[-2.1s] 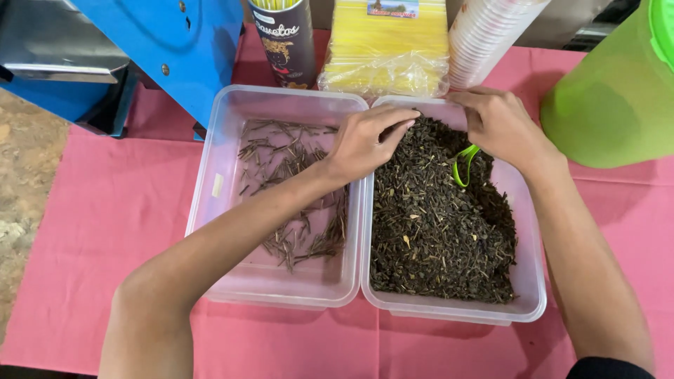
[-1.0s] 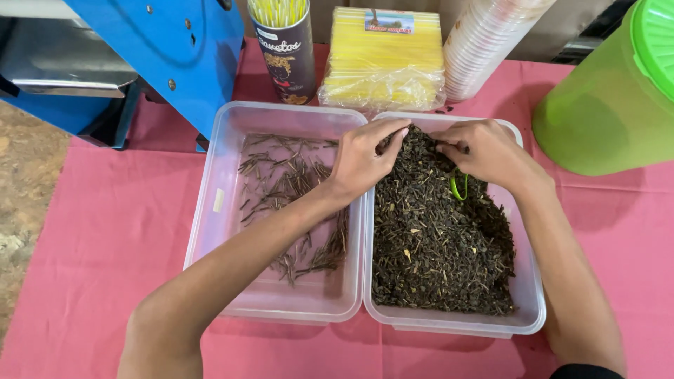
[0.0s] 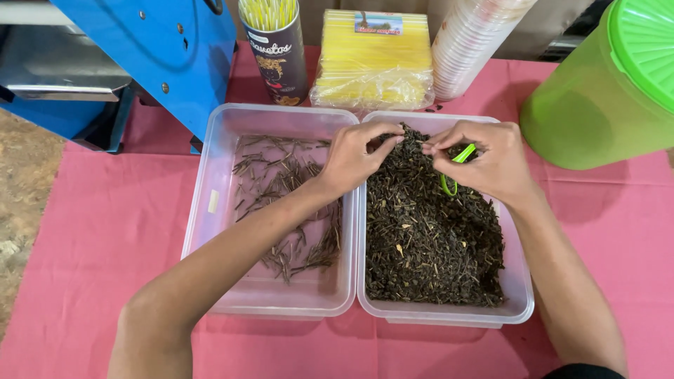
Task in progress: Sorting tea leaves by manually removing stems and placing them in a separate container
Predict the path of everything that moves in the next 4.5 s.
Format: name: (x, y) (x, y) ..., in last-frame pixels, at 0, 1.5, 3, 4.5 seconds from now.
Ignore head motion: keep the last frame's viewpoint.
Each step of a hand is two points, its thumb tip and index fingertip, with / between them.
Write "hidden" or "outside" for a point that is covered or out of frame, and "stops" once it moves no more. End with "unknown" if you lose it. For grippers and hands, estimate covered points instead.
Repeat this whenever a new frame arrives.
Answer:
thin brown tea stem: (430, 146) (420, 134) (386, 130) hidden
left hand: (396, 138)/(404, 132) (413, 138)/(413, 127) (385, 136)/(381, 126) (376, 141)/(379, 145)
right hand: (433, 153)/(435, 151) (431, 140)/(427, 132) (388, 137)/(382, 129) (379, 160)/(377, 148)

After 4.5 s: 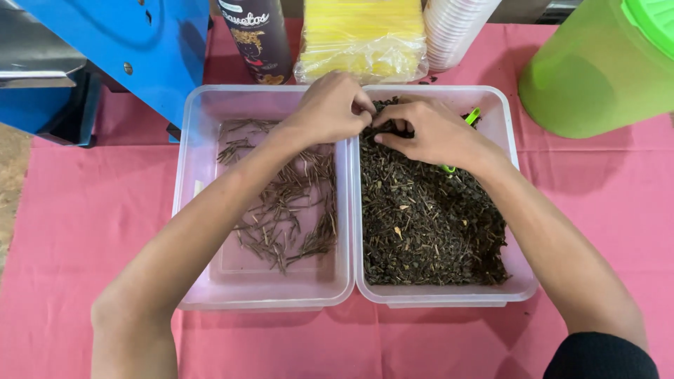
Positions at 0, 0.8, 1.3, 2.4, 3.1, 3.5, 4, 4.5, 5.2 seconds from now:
green plastic scoop: (459, 141) (459, 141) (459, 141) (456, 144) (484, 166) (459, 186) (490, 108) (457, 115) (474, 128)
left hand: (371, 121)/(375, 126) (368, 104)/(394, 80) (377, 115)/(393, 112) (390, 146)/(394, 138) (386, 152)/(401, 145) (390, 150)/(399, 143) (390, 149)/(399, 145) (392, 147)/(401, 143) (391, 142)/(403, 126)
right hand: (375, 142)/(372, 129) (375, 160)/(379, 132) (399, 148)/(393, 138) (486, 140)/(458, 119) (500, 160)/(494, 158) (464, 197)/(451, 183) (502, 108)/(508, 108) (456, 112)/(462, 128) (464, 138)/(458, 130)

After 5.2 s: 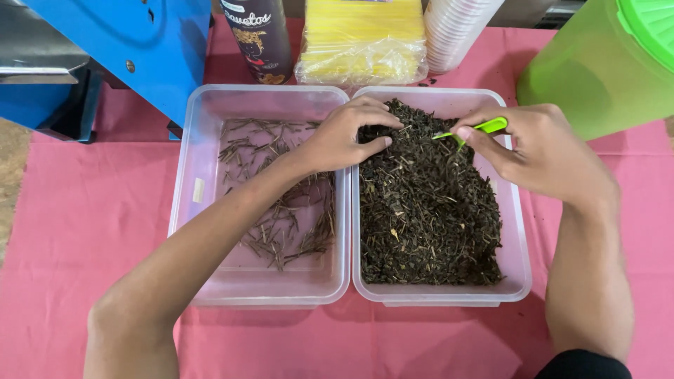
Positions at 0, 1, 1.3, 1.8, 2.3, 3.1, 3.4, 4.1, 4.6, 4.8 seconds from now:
green plastic scoop: (472, 131) (433, 257) (417, 236) (442, 189) (477, 159) (478, 203) stops
left hand: (390, 142)/(403, 127) (391, 143)/(401, 135) (389, 143)/(399, 138) (394, 144)/(400, 138) (386, 160)/(387, 149) (405, 153)/(406, 145) (383, 148)/(420, 135) (398, 159)/(404, 147) (407, 152)/(409, 147) (403, 157)/(414, 147)
right hand: (463, 139)/(457, 131) (428, 278)/(421, 268) (411, 247)/(401, 246) (428, 206)/(428, 203) (467, 176)/(458, 165) (474, 223)/(463, 218) (474, 222)/(462, 217) (469, 221)/(463, 218) stops

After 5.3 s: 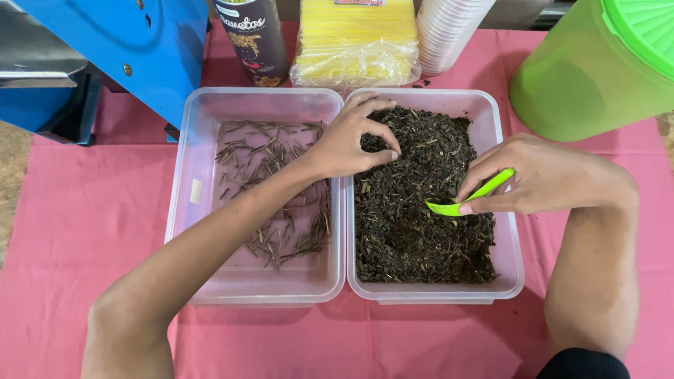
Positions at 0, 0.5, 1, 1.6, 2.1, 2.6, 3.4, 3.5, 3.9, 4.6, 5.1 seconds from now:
green plastic scoop: (472, 197) (470, 197) (467, 187) (479, 170) (453, 164) (449, 175) (483, 128) (479, 118) (455, 127) (457, 116) (465, 123)
left hand: (397, 158)/(398, 153) (392, 152)/(398, 149) (406, 163)/(413, 161) (402, 174)/(404, 176) (412, 168)/(417, 160) (414, 169)/(417, 162) (404, 162)/(411, 153) stops
right hand: (466, 214)/(457, 211) (465, 216)/(455, 212) (464, 201)/(462, 195) (468, 168)/(485, 184) (445, 174)/(447, 157) (444, 183)/(436, 179) (485, 131)/(487, 140) (479, 121)/(477, 124) (465, 126)/(466, 116) (457, 115)/(459, 110) (457, 124)/(458, 109)

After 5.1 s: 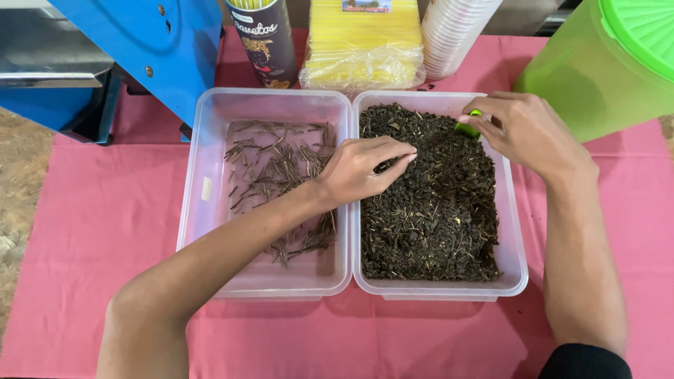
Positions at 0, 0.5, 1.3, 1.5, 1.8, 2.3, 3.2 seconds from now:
green plastic scoop: (469, 124) (453, 130) (467, 158) (466, 172) (463, 181) (471, 169) (479, 183)
right hand: (461, 125)/(462, 111) (443, 141)/(468, 151) (452, 141)/(459, 134) (442, 158)/(461, 160) (448, 170)/(468, 184) (462, 132)/(481, 152) (448, 160)/(484, 178)

